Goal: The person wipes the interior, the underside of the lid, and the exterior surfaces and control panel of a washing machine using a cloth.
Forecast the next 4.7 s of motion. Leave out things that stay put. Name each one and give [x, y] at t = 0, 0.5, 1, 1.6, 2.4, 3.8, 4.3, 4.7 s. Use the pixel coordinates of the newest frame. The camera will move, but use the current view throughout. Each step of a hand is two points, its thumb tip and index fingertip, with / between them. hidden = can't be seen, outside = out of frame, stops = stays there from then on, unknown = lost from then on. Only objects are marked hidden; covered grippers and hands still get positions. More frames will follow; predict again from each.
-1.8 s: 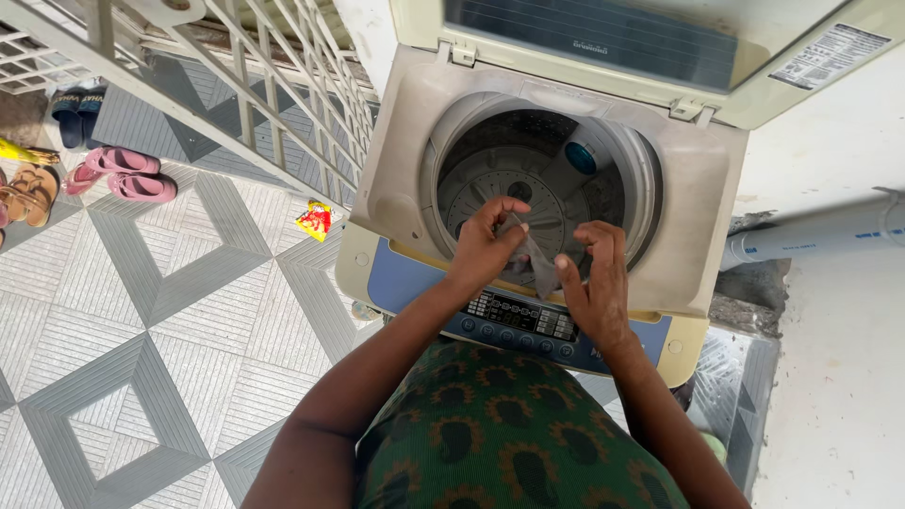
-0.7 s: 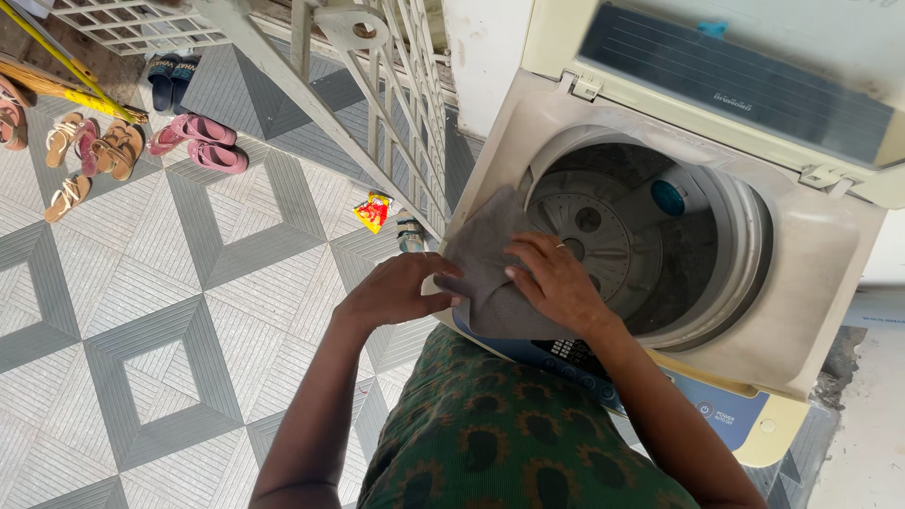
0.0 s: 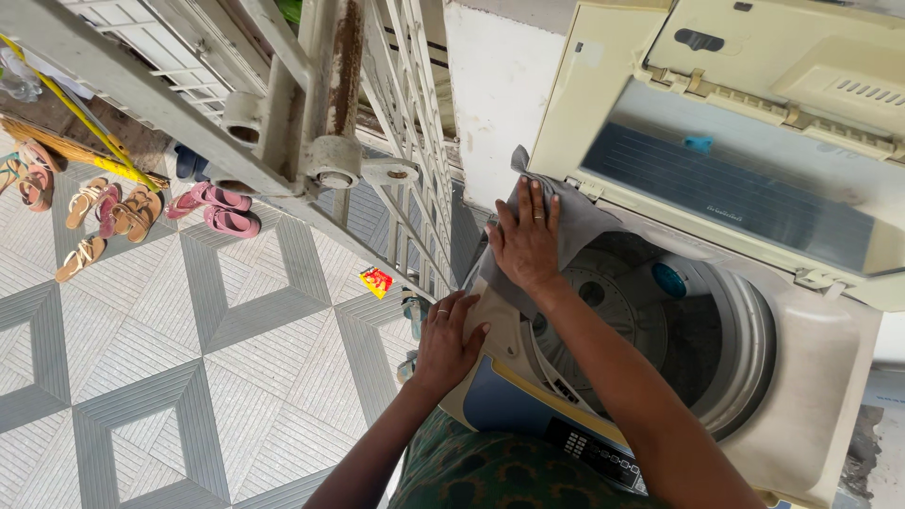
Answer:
grey cleaning cloth: [544, 226] [527, 267] [543, 246] [537, 271] [566, 250] [599, 411] [556, 265] [542, 296]
left hand: [484, 327]/[473, 296] [494, 283]/[484, 261] [503, 293]/[489, 264] [502, 296]/[490, 261] stops
right hand: [486, 231]/[496, 208] [505, 329]/[500, 286] [524, 253]/[541, 221] [543, 277]/[536, 260] [561, 242]/[585, 221] [620, 437]/[623, 444] [538, 304]/[543, 297] [540, 346]/[527, 334]

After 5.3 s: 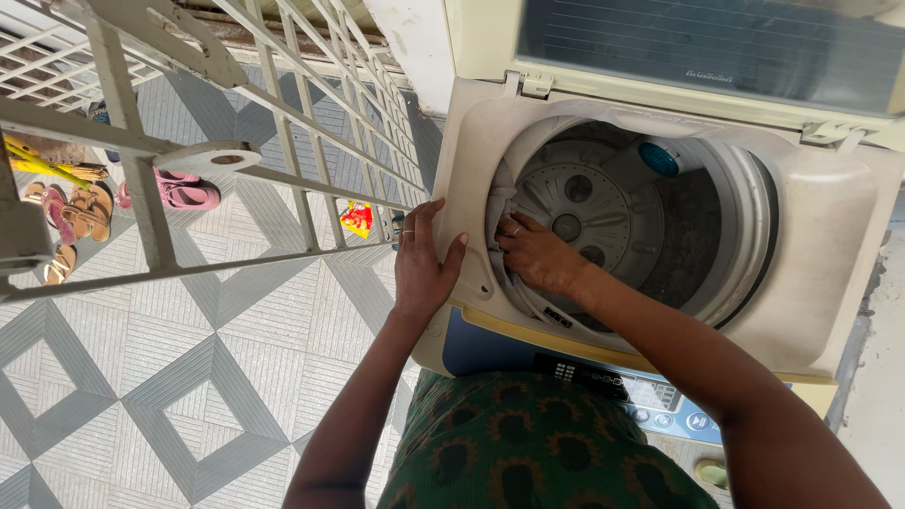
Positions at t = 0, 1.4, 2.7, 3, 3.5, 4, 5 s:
grey cleaning cloth: [503, 226] [517, 280] [511, 301] [695, 341] [673, 351] [852, 206] outside
folding washing machine lid with glass window: [693, 40] [693, 40] [693, 40] [693, 40] [693, 40] [693, 40] outside
left hand: [463, 238]/[438, 199] [468, 246]/[454, 221] [474, 241]/[462, 221] [475, 243]/[463, 222] [460, 244]/[451, 222] [540, 173]/[517, 128] outside
right hand: [518, 267]/[520, 268] [488, 315]/[507, 302] [500, 346]/[494, 321] [710, 382]/[703, 367] [638, 364]/[645, 363] [808, 271]/[835, 257] [899, 5]/outside

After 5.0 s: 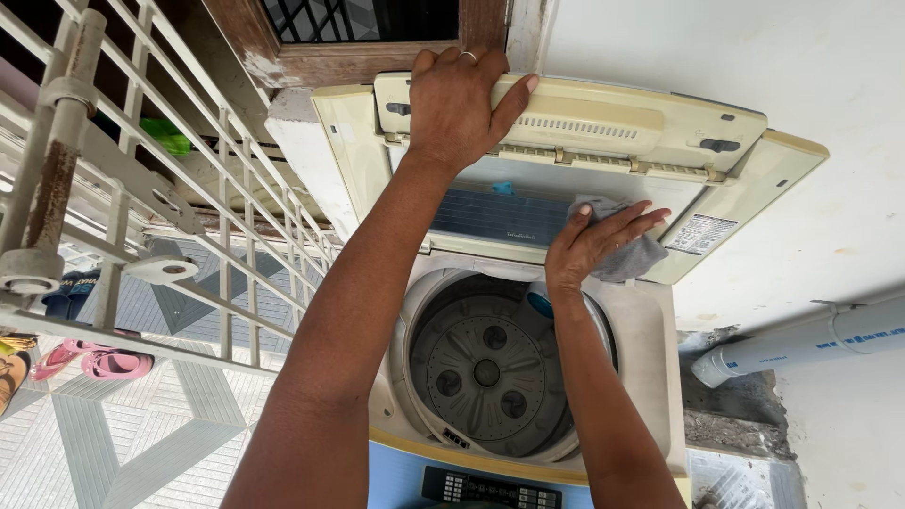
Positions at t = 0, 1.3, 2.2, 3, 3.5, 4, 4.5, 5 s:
grey cleaning cloth: [622, 240] [493, 240] [536, 247] [584, 315] [628, 378] [605, 393] [528, 329] [490, 371]
folding washing machine lid with glass window: [552, 181] [558, 182] [557, 186] [524, 312] [499, 312] [513, 317] stops
left hand: [532, 82]/[497, 82] [529, 76]/[504, 80] [531, 80]/[503, 80] [495, 406]/[491, 374] [477, 460]/[466, 429] [544, 358]/[538, 319] [468, 377]/[475, 366] [469, 376]/[459, 344]
right hand: [597, 203]/[655, 199] [450, 259]/[434, 241] [503, 264]/[490, 250] unknown

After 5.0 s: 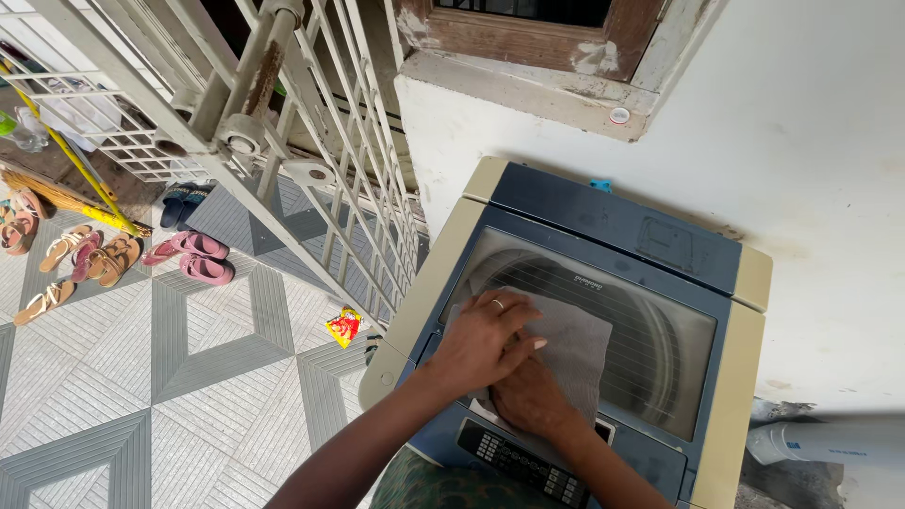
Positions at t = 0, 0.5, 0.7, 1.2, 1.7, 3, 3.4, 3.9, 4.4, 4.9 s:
grey cleaning cloth: [549, 353] [673, 414] [585, 404] [499, 309] [703, 296] [716, 334] [619, 275] [513, 233] [703, 357] [506, 268]
left hand: [537, 344]/[534, 313] [463, 344]/[449, 301] [453, 337]/[439, 291] [443, 328]/[435, 284] [465, 322]/[452, 282] [457, 334]/[449, 293] [459, 330]/[454, 294] [454, 332]/[451, 297] [459, 328]/[453, 294] [433, 306]/[427, 275]
right hand: [487, 381]/[479, 351] [637, 411]/[661, 379] [528, 396]/[548, 361] [459, 325]/[459, 293] [680, 258]/[715, 249] [710, 301]/[746, 305] [580, 242]/[612, 242] [473, 229]/[487, 200] [689, 325]/[725, 311] [458, 267]/[489, 235]

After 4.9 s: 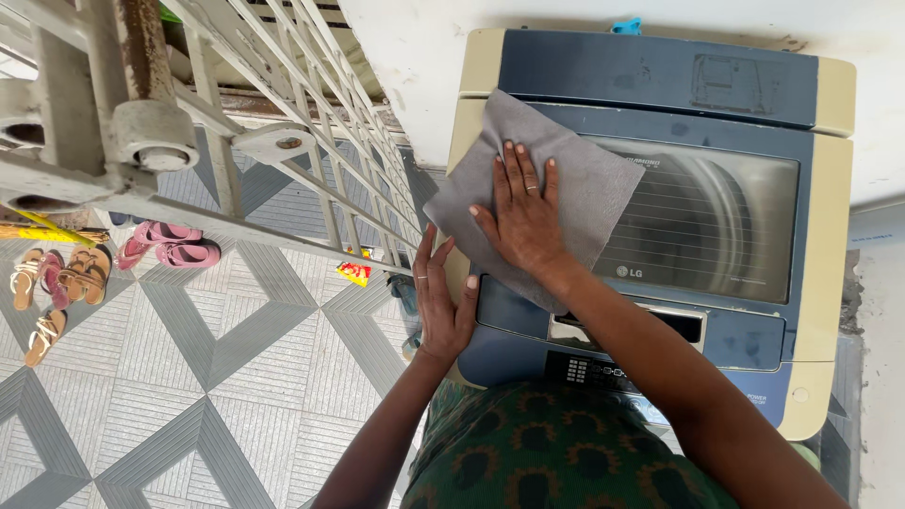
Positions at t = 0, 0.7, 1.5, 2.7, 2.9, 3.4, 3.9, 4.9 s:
grey cleaning cloth: [532, 198] [750, 342] [585, 303] [501, 282] [518, 279] [647, 322] [681, 320] [530, 293]
left hand: [472, 276]/[449, 240] [459, 281]/[443, 246] [637, 360]/[649, 302] [552, 360]/[552, 280] [585, 361]/[575, 270] [482, 158]/[600, 119] [506, 198]/[627, 183] [464, 257]/[460, 232]
right hand: [473, 213]/[496, 163] [690, 333]/[716, 294] [749, 307]/[766, 292] [764, 324]/[773, 314] [767, 324]/[774, 314] [703, 320]/[724, 290] [564, 352]/[573, 285] [470, 309]/[489, 262]

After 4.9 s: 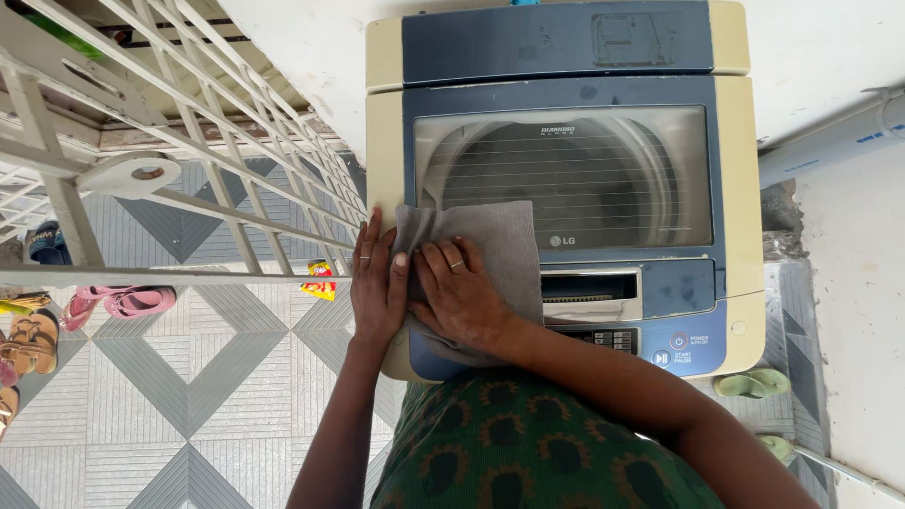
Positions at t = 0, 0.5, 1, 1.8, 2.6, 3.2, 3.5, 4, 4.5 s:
grey cleaning cloth: [470, 280] [682, 285] [509, 278] [554, 308] [597, 265] [550, 290] [679, 278] [510, 291] [717, 292]
left hand: [398, 255]/[394, 232] [419, 260]/[397, 232] [416, 266]/[400, 229] [480, 271]/[459, 233] [515, 292]/[512, 281] [521, 280]/[511, 237] [466, 256]/[446, 222] [438, 249]/[433, 222] [443, 256]/[436, 237]
right hand: [418, 306]/[427, 256] [648, 272]/[666, 250] [476, 314]/[476, 284] [517, 310]/[526, 292] [710, 290]/[720, 283] [517, 289]/[521, 250] [653, 259]/[655, 242] [457, 319]/[451, 273] [688, 273]/[698, 254]

